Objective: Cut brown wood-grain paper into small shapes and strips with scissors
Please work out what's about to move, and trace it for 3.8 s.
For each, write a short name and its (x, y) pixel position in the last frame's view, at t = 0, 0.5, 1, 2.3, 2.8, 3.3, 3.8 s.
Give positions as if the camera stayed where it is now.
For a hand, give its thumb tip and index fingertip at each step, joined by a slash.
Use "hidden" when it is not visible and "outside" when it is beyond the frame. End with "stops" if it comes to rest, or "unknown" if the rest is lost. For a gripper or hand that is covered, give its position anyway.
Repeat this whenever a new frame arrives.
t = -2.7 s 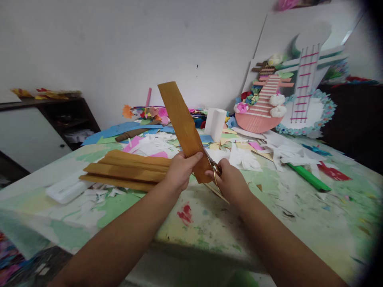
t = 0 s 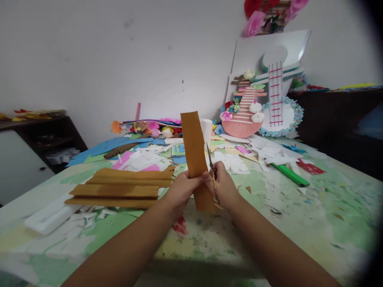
brown wood-grain paper strip: (196, 161) (200, 164) (201, 165) (207, 167) (206, 167) (204, 168) (213, 168)
gold-handled metal scissors: (212, 168) (213, 171) (214, 170) (219, 168) (219, 164) (223, 162) (241, 155)
left hand: (208, 176)/(208, 172) (213, 182)/(213, 178) (213, 182)/(214, 179) (213, 187)/(213, 185) (212, 185)/(212, 182) (213, 184)/(212, 181) (210, 188)/(208, 186)
right hand: (203, 173)/(213, 173) (203, 172)/(209, 172) (204, 172)/(214, 175) (208, 167)/(214, 168) (211, 165)/(221, 171) (214, 160)/(218, 167) (226, 158)/(232, 161)

